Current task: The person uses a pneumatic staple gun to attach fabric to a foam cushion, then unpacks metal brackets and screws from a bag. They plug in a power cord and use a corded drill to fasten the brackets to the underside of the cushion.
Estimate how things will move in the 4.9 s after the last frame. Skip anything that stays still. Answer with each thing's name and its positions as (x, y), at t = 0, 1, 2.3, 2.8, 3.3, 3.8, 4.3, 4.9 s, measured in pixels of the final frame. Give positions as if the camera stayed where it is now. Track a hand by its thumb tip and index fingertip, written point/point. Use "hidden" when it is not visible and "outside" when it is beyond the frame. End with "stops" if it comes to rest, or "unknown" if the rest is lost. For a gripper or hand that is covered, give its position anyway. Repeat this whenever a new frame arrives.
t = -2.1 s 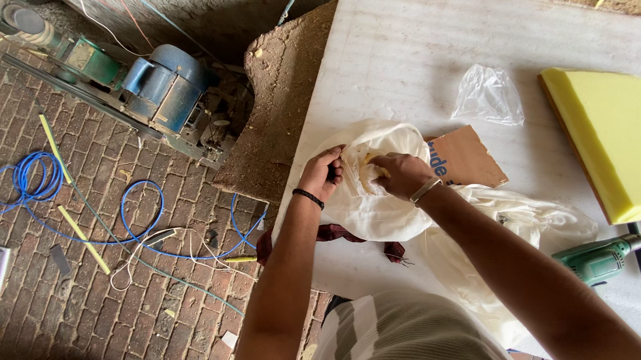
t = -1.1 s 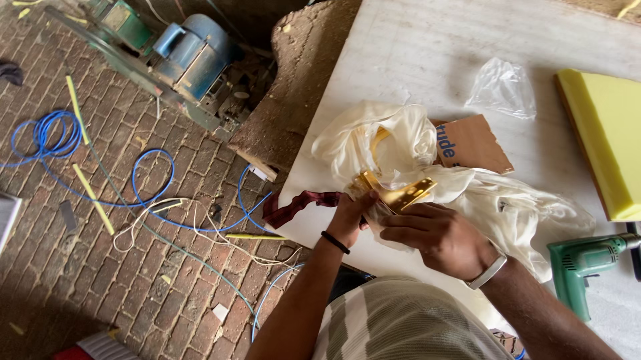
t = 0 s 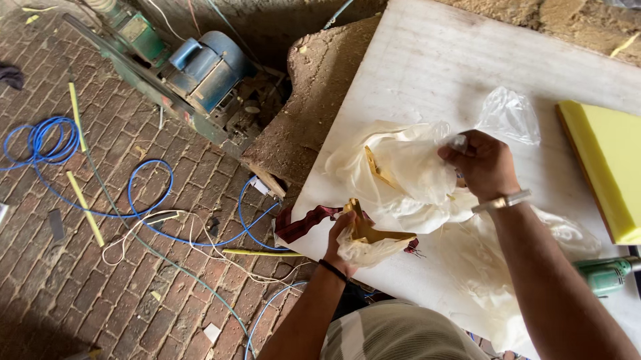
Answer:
green corded drill: (603, 275) (603, 275) (376, 329) (119, 334) outside outside outside outside
translucent plastic bracket wrapping: (369, 246) (404, 262) outside outside outside outside outside outside
left hand: (352, 212)/(361, 219) (395, 225)/(410, 230) outside outside outside outside outside outside
right hand: (443, 153)/(448, 150) (430, 303)/(418, 286) (356, 331)/(367, 316) (144, 350)/(156, 334) outside outside outside outside

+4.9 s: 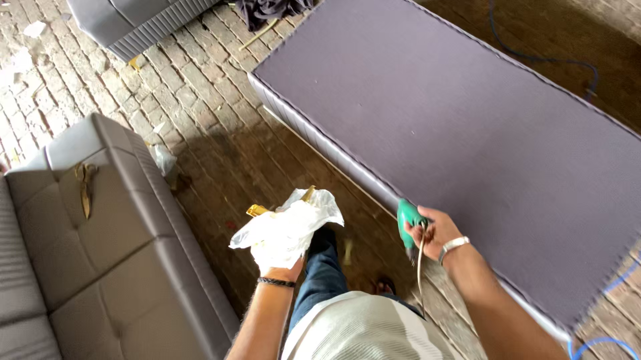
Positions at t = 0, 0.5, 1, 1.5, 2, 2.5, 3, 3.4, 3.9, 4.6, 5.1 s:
green corded drill: (409, 222) (351, 132) (339, 122) (347, 136) stops
white drill power cord: (420, 270) (322, 68) outside stops
translucent plastic bracket wrapping: (285, 226) (235, 113) (268, 52) (280, 28) (274, 68) (286, 65) (294, 61) (298, 54) (286, 16) outside outside
handful of black screws: hidden hidden hidden hidden (307, 82) (327, 75) (346, 67) stops
left hand: (304, 228)/(288, 219) (221, 107)/(237, 102) (243, 38)/(263, 43) (293, 10)/(295, 26) (307, 21)/(306, 32) (292, 25)/(297, 35) (294, 4)/(299, 4) outside/(263, 2) outside/(302, 7) outside outside
right hand: (421, 210)/(413, 227) (367, 110)/(368, 115) (334, 81)/(338, 89) (288, 17)/(291, 23) (275, 72)/(289, 74) (288, 67)/(300, 69) (298, 62)/(310, 64) (302, 56)/(311, 61) (299, 14)/(307, 17) outside outside

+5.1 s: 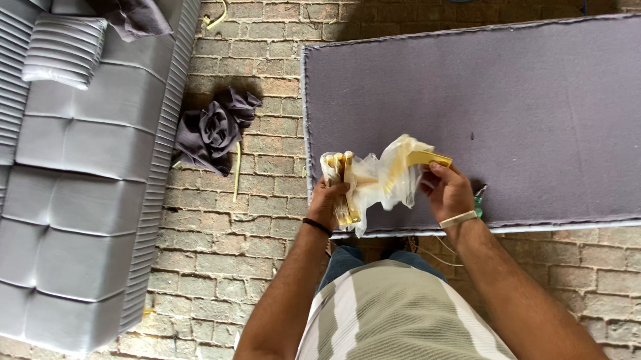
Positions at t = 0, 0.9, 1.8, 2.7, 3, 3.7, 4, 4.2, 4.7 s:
translucent plastic bracket wrapping: (375, 183) (379, 189) (297, 124) (276, 128) (292, 144) (327, 165) (330, 177) (322, 171) (335, 157)
gold metal corner bracket: (417, 162) (406, 169) (347, 84) (332, 81) stops
gold metal corner bracket: hidden hidden hidden hidden hidden (362, 143) (353, 143) (375, 162) (339, 178)
left hand: (350, 188)/(346, 171) (357, 188)/(366, 159) (277, 121)/(286, 118) (278, 129)/(280, 126) (295, 138)/(294, 136) (325, 162)/(335, 148) (332, 173)/(340, 174) (321, 168)/(321, 169) (335, 159)/(334, 158)
right hand: (434, 165)/(427, 161) (423, 154)/(417, 151) (349, 71)/(348, 74) (290, 103)/(290, 107) (309, 131)/(309, 132) (366, 158)/(366, 152) (367, 159)/(369, 156) (372, 177)/(375, 173) (353, 168)/(354, 168)

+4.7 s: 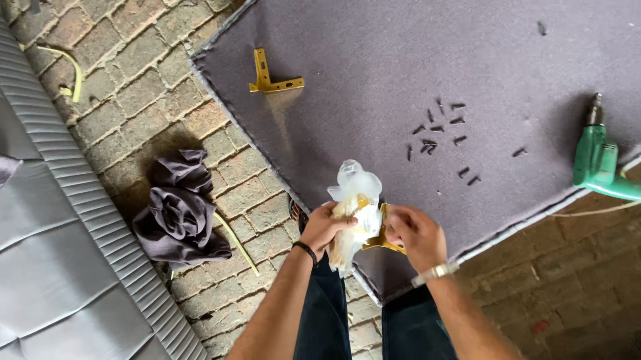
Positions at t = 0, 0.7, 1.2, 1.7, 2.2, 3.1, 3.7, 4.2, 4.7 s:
translucent plastic bracket wrapping: (353, 212) (328, 194) (388, 197) (377, 198) (411, 194) (398, 174) (397, 183) (416, 177) (405, 167)
gold metal corner bracket: hidden (408, 194) (420, 197) (569, 70) (614, 50) stops
gold metal corner bracket: hidden (327, 216) (369, 224) (369, 206) (412, 197) (422, 200) (445, 180) (475, 174) (466, 160)
left hand: (356, 220)/(351, 208) (336, 206)/(329, 194) (378, 203)/(375, 199) (352, 198)/(351, 200) (400, 191)/(395, 189) (393, 185)/(396, 187) (392, 189)/(393, 190) (406, 188)/(409, 181) (417, 195)/(412, 183)
right hand: (393, 218)/(390, 210) (431, 206)/(429, 200) (437, 214)/(442, 201) (584, 72)/(584, 64) (441, 177)/(436, 170) (436, 203)/(434, 202) (487, 198)/(488, 198) (514, 192)/(509, 190) (508, 189)/(500, 187)

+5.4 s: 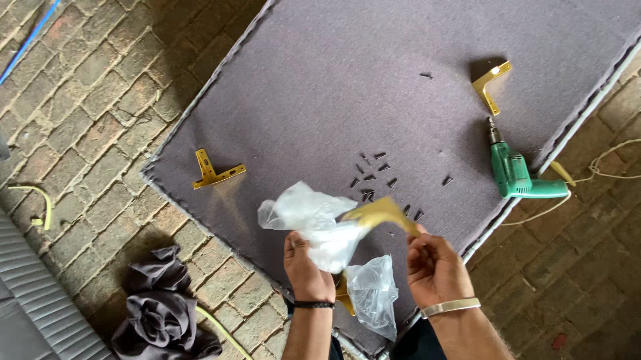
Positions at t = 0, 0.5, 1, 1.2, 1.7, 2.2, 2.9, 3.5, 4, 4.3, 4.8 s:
translucent plastic bracket wrapping: (312, 222) (358, 291) (367, 279) (349, 264) (344, 298) (363, 287) (439, 303) outside outside outside outside
gold metal corner bracket: (384, 212) (435, 134) hidden hidden hidden hidden outside stops
left hand: (294, 234)/(302, 227) (378, 317)/(376, 296) (362, 281)/(363, 277) (345, 264)/(343, 262) (321, 266)/(321, 278) (359, 286)/(344, 248) outside/(483, 357) unknown
right hand: (424, 233)/(415, 228) (469, 118)/(467, 119) (418, 244)/(422, 238) (393, 306)/(423, 293) (391, 310)/(389, 305) (357, 264)/(349, 254) outside/(492, 301) outside outside outside outside

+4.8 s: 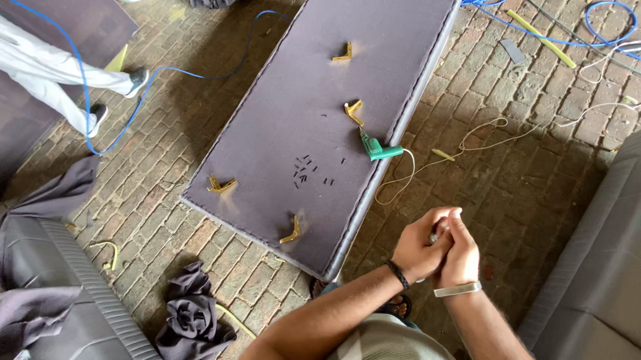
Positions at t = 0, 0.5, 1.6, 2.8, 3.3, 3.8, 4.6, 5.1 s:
white drill power cord: (466, 146) (466, 146) (444, 153) (450, 151) (490, 135) (497, 131) (504, 132) (527, 121)
translucent plastic bracket wrapping: (438, 234) (434, 263) (475, 201) stops
left hand: (451, 233)/(455, 207) (469, 207)/(469, 190) (397, 167)/(404, 155) (441, 134)/(448, 130) (527, 121)/(506, 116) (444, 119)/(454, 124) (501, 120)/(503, 131) (531, 119)/(533, 117)
right hand: (458, 214)/(444, 224) (462, 212)/(446, 209) (446, 204)/(438, 207) (491, 81)/(489, 83) (529, 87)/(523, 89) (611, 95)/(608, 89) (632, 73)/(633, 67) (593, 69)/(601, 69)

